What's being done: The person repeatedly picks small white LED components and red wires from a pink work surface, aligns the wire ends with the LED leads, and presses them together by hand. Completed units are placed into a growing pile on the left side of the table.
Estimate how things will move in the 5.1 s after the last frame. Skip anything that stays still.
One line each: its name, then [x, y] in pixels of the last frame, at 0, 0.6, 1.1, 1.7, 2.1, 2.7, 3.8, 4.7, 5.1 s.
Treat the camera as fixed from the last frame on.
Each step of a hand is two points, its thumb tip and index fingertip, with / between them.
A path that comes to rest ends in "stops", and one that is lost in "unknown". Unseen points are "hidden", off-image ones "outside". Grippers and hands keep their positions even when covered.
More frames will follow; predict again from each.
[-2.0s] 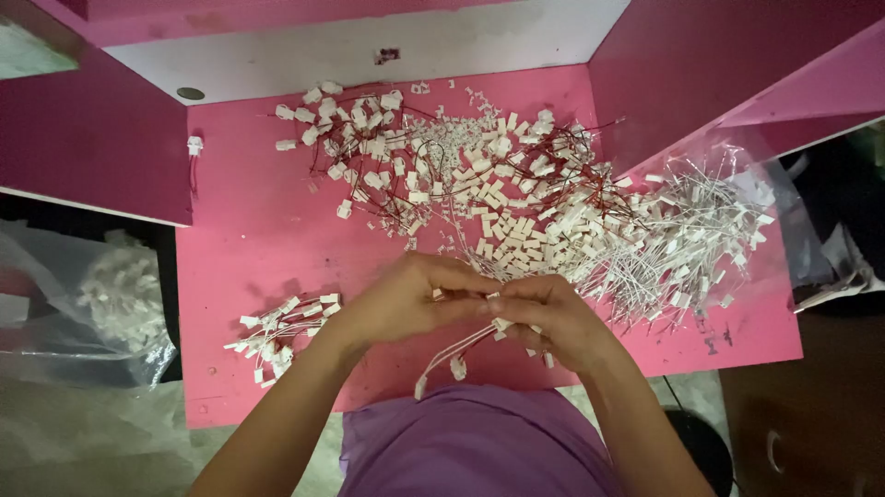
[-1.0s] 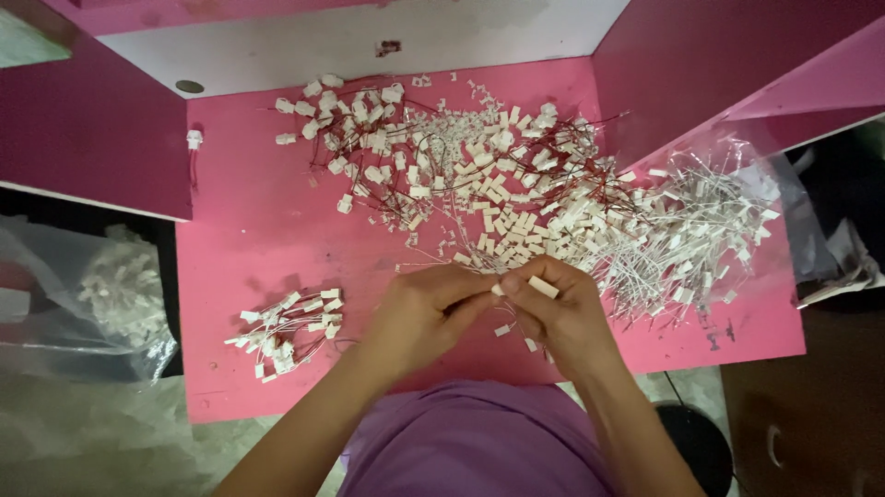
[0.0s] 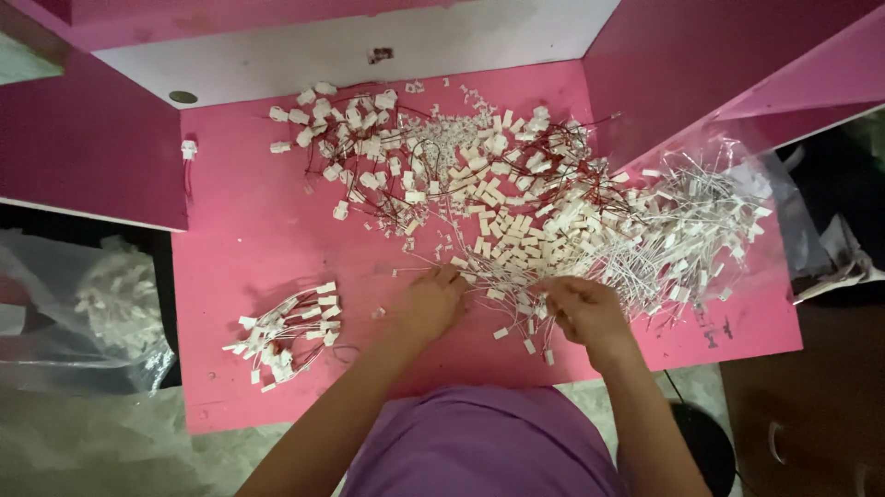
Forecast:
white wire pair with plug: hidden [460, 264] [494, 293] [467, 301] [410, 274] [418, 289] hidden hidden hidden
white socket with red wires: [340, 210] [340, 210] [340, 210] [340, 210] [340, 210] [317, 192] [480, 313] [467, 347] [450, 374]
small cream connector housing: hidden hidden hidden hidden hidden hidden [502, 349] [518, 331] [532, 306]
left hand: [467, 304]/[464, 284] [449, 266]/[443, 250] [494, 292]/[501, 294] [456, 245]/[463, 243] [418, 262]/[420, 268] [352, 200]/[339, 192] [473, 268]/[475, 273] [481, 273]/[486, 275] [500, 298]/[494, 299]
right hand: [550, 288]/[539, 290] [492, 304]/[513, 336] [495, 311]/[488, 319] [466, 353]/[465, 368] [556, 272]/[538, 259] [535, 284]/[518, 285] [497, 321]/[466, 310] [512, 297]/[494, 295] [536, 270]/[524, 268]

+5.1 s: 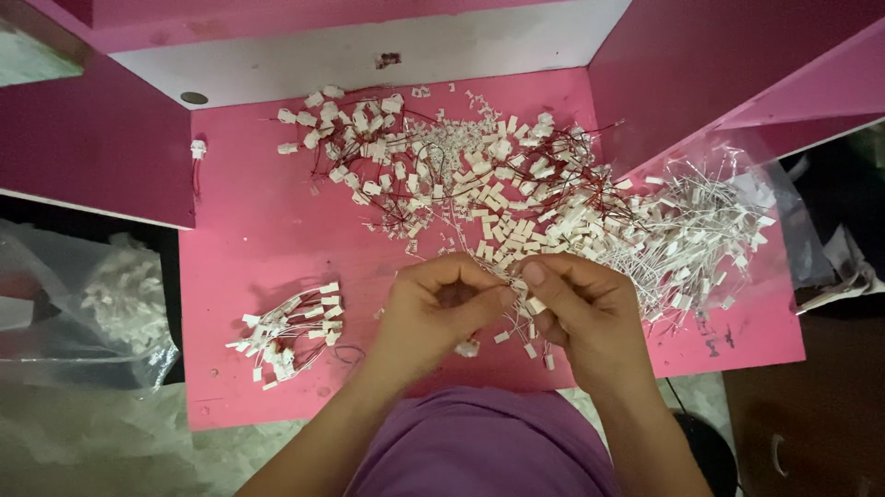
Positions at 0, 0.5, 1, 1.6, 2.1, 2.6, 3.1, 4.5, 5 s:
white wire pair with plug: hidden hidden hidden hidden hidden hidden hidden [436, 247] [477, 282]
white socket with red wires: [467, 347] [450, 336] [438, 347] [439, 344] hidden hidden hidden [465, 352] [457, 361]
small cream connector housing: [534, 305] [525, 291] [527, 291] [523, 293] [511, 297] [514, 292] [501, 294] [512, 303] [505, 303]
left hand: [503, 296]/[497, 296] [491, 295]/[488, 299] [490, 315]/[481, 322] [487, 319]/[474, 324] [491, 318]/[481, 323] [487, 310]/[491, 312] [483, 295]/[479, 297] [457, 261]/[451, 255] [493, 300]/[500, 277]
right hand: [538, 269]/[526, 267] [539, 266]/[509, 268] [549, 277]/[517, 290] [545, 277]/[516, 288] [528, 282]/[509, 295] [534, 280]/[508, 288] [515, 280]/[496, 292] [517, 286]/[503, 292] [515, 290]/[504, 292]

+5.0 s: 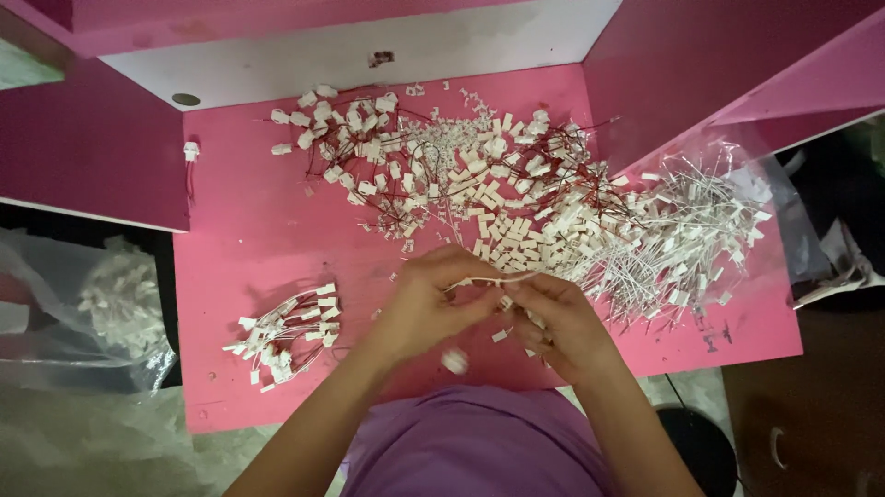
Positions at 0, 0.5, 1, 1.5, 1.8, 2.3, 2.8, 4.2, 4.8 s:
white wire pair with plug: [477, 280] [476, 285] [470, 279] [480, 289] [458, 288] [462, 303] [466, 301] [447, 277] [459, 278]
white socket with red wires: [455, 362] [449, 358] [443, 353] [450, 353] [444, 349] hidden hidden [457, 348] [463, 344]
small cream connector housing: [506, 301] [509, 282] [504, 300] [508, 307] [504, 297] [509, 290] [509, 293] [499, 317] [528, 296]
left hand: [493, 298]/[500, 275] [498, 295]/[500, 274] [485, 292]/[493, 270] [494, 300]/[501, 278] [489, 298]/[490, 277] [499, 304]/[506, 278] [501, 302]/[503, 279] [499, 282]/[506, 266] [490, 317]/[483, 316]
right hand: [516, 288]/[505, 290] [529, 272]/[527, 276] [517, 286]/[501, 293] [516, 289]/[505, 293] [515, 283]/[508, 283] [530, 279]/[528, 287] [528, 281]/[531, 292] [505, 298]/[496, 292] [546, 275]/[528, 290]

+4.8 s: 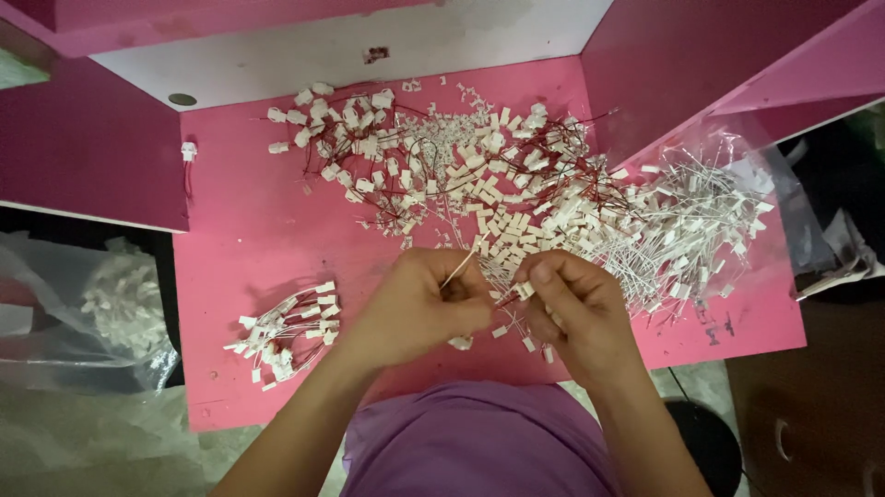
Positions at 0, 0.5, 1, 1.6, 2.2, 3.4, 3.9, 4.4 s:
white wire pair with plug: [455, 273] [460, 275] [456, 278] [450, 284] [462, 288] [464, 299] stops
small cream connector housing: [524, 290] [514, 290] [503, 293] [500, 288] [492, 291] [518, 279] [498, 287] [494, 287]
right hand: [541, 268]/[524, 283] [527, 272]/[511, 279] [513, 277]/[500, 280] [513, 274]/[498, 277] [499, 282]/[490, 277] [539, 263]/[517, 270] [512, 274]/[499, 275] [507, 273]/[494, 274]

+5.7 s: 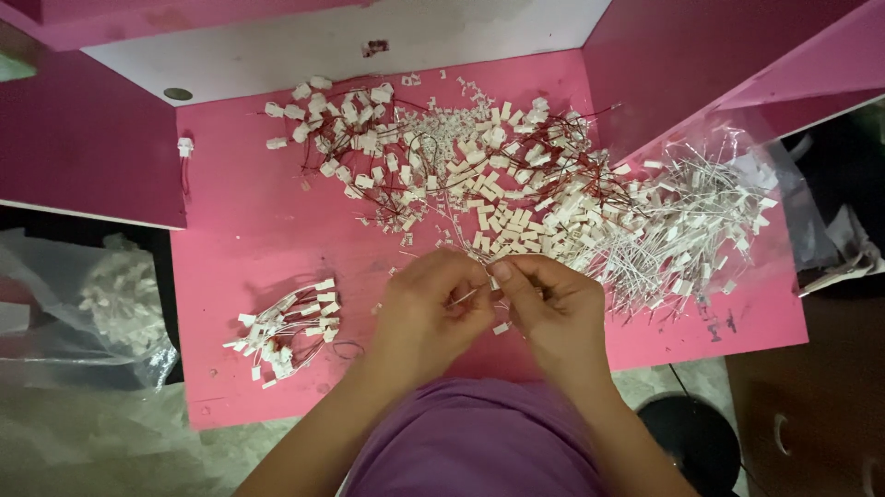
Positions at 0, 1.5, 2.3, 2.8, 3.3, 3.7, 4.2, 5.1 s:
white wire pair with plug: [466, 295] [464, 311] [474, 276] [462, 289] [300, 289] hidden hidden hidden
white socket with red wires: [362, 181] [362, 181] [362, 181] [362, 181] [362, 181] [357, 171] [374, 205] [436, 323]
small cream connector housing: [494, 283] [502, 283] [512, 268] [487, 278] [325, 278] stops
left hand: [487, 295]/[476, 285] [495, 258]/[505, 239] [498, 282]/[503, 256] [481, 288]/[488, 266] [315, 263]/[310, 255] [388, 196]/[388, 194] [472, 259]/[475, 249] [484, 261]/[488, 265]
right hand: [503, 271]/[496, 265] [512, 262]/[507, 278] [528, 258]/[524, 260] [496, 262]/[498, 277] [551, 246]/[536, 248] [560, 253]/[537, 259] [517, 243]/[503, 242] [520, 263]/[514, 252]

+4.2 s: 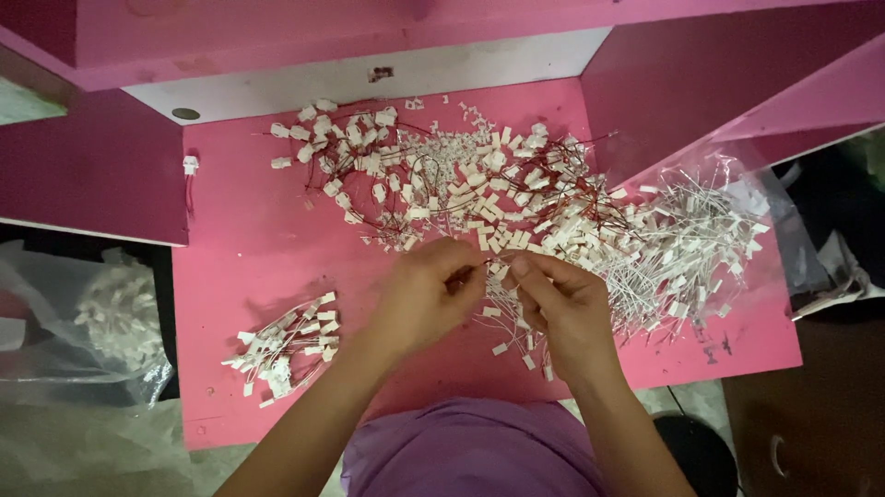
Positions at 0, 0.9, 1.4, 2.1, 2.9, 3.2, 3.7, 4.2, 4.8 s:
white socket with red wires: [385, 227] [448, 343] [438, 351] [430, 354] hidden hidden hidden [433, 364] [434, 328]
small cream connector housing: hidden hidden hidden [516, 290] [525, 288] [522, 296] [522, 296] [508, 297] [496, 299]
left hand: [477, 279]/[480, 269] [489, 281]/[493, 284] [488, 299]/[493, 302] [474, 302]/[473, 311] [483, 325]/[476, 326] [489, 328]/[480, 327] [489, 325]/[482, 327] [484, 315]/[479, 323] [484, 305]/[484, 312]
right hand: [521, 263]/[507, 262] [524, 283]/[518, 272] [520, 284]/[514, 284] [529, 302]/[498, 267] [539, 282]/[514, 274] [538, 281]/[521, 281] [539, 282]/[518, 281] [522, 287]/[510, 280] [509, 291]/[495, 286]

